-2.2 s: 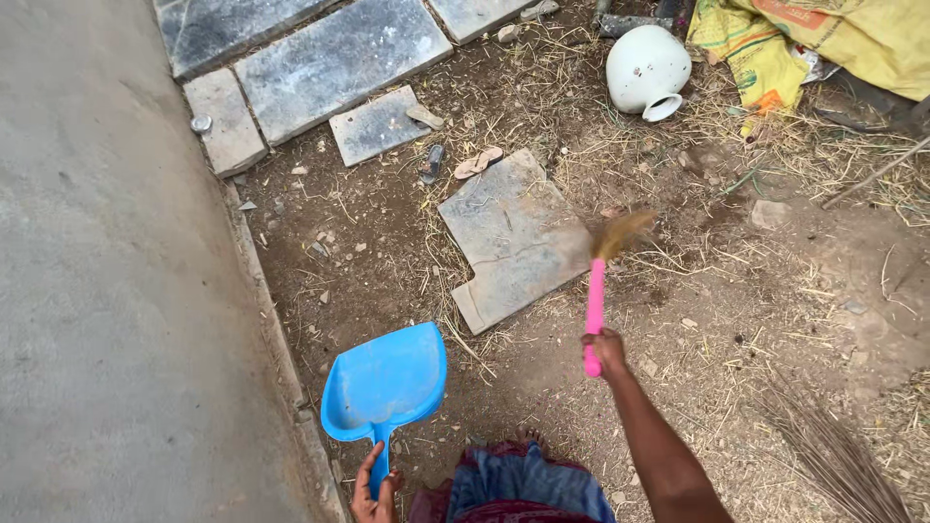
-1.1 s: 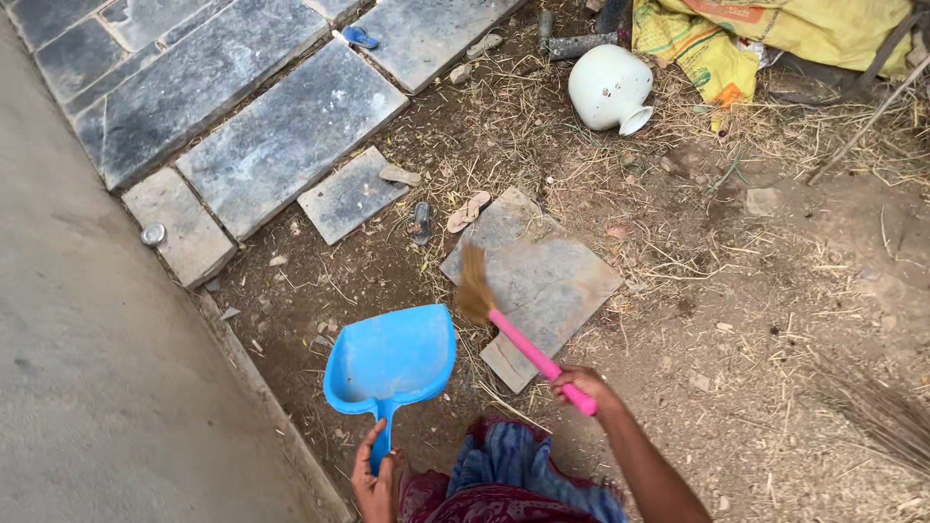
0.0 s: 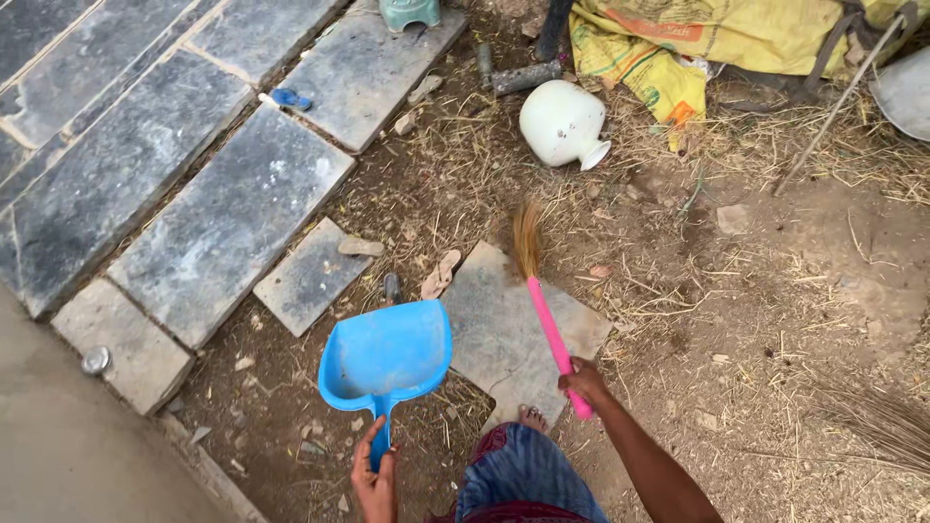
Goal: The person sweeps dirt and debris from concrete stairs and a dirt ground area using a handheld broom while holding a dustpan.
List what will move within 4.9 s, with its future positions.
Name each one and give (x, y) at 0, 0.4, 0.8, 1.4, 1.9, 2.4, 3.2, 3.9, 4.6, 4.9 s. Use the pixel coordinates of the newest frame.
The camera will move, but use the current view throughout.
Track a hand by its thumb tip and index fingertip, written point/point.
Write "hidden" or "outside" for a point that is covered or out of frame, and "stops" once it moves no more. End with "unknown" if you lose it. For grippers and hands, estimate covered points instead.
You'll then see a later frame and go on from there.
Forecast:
blue plastic dustpan: (385, 359) (433, 318) (449, 323) (417, 410) (463, 449) (583, 490) outside outside outside outside
grass broom with pink handle: (543, 311) (564, 333) (560, 336) (609, 423) (682, 505) outside outside outside outside outside
left hand: (387, 455)/(379, 424) (420, 406)/(416, 375) (426, 410)/(426, 378) (388, 499)/(391, 467) outside/(420, 504) outside outside outside outside outside
right hand: (555, 384)/(565, 354) (612, 390)/(610, 378) (596, 421)/(602, 397) (618, 516)/(633, 491) outside outside outside outside outside outside

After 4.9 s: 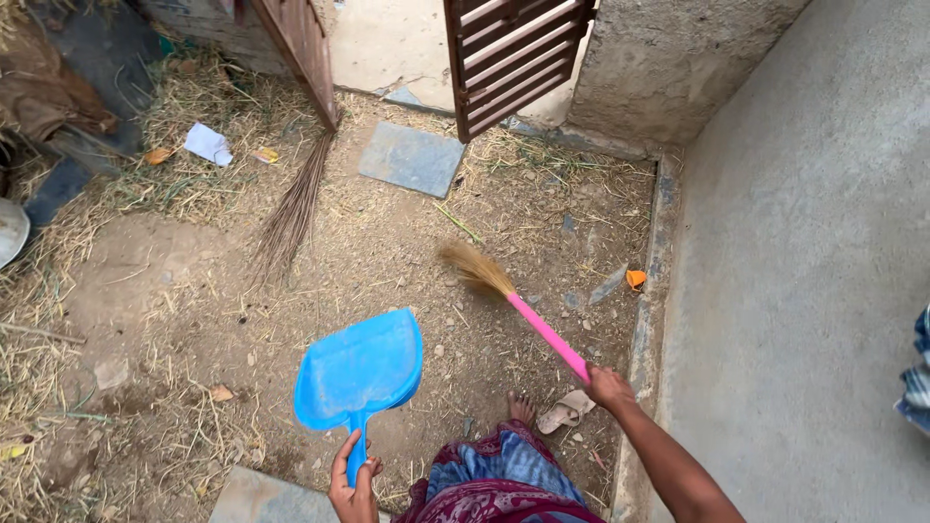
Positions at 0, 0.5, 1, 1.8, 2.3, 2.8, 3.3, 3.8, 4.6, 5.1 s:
blue plastic dustpan: (359, 373) (394, 334) (407, 300) (382, 247) (373, 233) (419, 221) (430, 215) (423, 212) (408, 238) (382, 285)
grass broom with pink handle: (529, 314) (571, 277) (560, 240) (549, 206) (541, 218) (592, 135) (594, 124) (571, 140) (551, 151) (466, 226)
left hand: (366, 461)/(354, 435) (403, 408)/(387, 385) (416, 379)/(403, 355) (382, 315)/(374, 296) (377, 296)/(368, 278) (432, 275)/(415, 256) (447, 271)/(431, 254) (448, 270)/(430, 256) (442, 293)/(423, 281) (421, 344)/(402, 333)
right hand: (590, 384)/(585, 367) (578, 319)/(583, 324) (614, 307)/(613, 300) (587, 278)/(592, 280) (605, 276)/(603, 265) (619, 165)/(626, 174) (636, 155)/(639, 159) (663, 173)/(657, 171) (616, 180)/(619, 190) (551, 251)/(550, 243)

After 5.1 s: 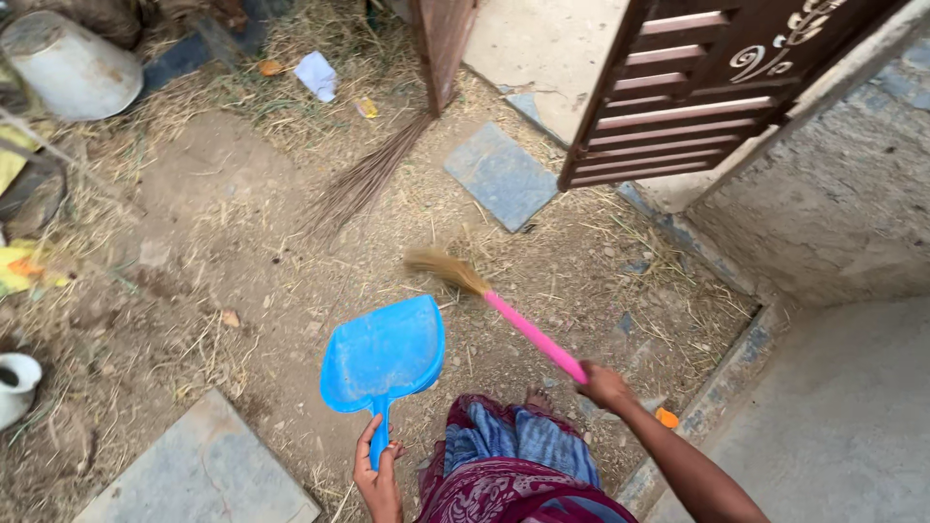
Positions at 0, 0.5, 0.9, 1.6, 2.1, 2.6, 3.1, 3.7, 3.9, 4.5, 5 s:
blue plastic dustpan: (382, 357) (300, 429) (286, 434) (272, 465) (271, 471) (283, 459) (253, 500) outside outside (181, 502) (181, 495)
grass broom with pink handle: (506, 309) (497, 333) (480, 311) (467, 315) (473, 305) (427, 339) (410, 359) (365, 368) (331, 397) (283, 352) (256, 269)
left hand: (387, 446)/(377, 419) (323, 515)/(307, 491) outside/(294, 499) outside outside outside/(295, 515) outside outside outside outside outside
right hand: (579, 389)/(583, 375) (533, 399)/(544, 390) (536, 398)/(546, 381) (534, 404)/(537, 379) (552, 380)/(550, 360) (477, 384)/(490, 383) (446, 417)/(456, 403) (417, 432)/(426, 422) (362, 428)/(363, 430) (369, 378)/(370, 376) (302, 289)/(301, 282)

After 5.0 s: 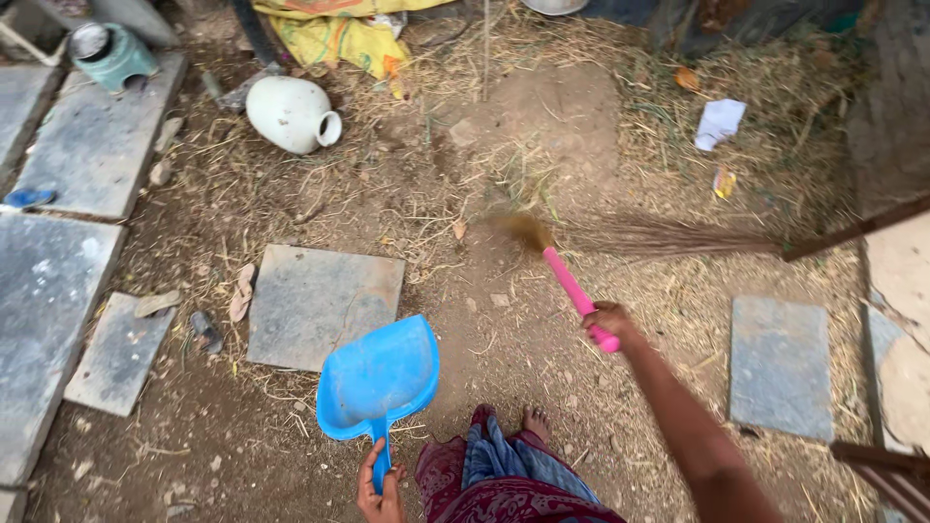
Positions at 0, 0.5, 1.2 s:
grass broom with pink handle: (561, 272) (480, 329) (511, 267)
left hand: (390, 467)/(378, 441) (399, 465)/(386, 440) (400, 450)/(384, 428)
right hand: (576, 326)/(576, 314) (534, 367)/(531, 348) (556, 327)/(557, 302)

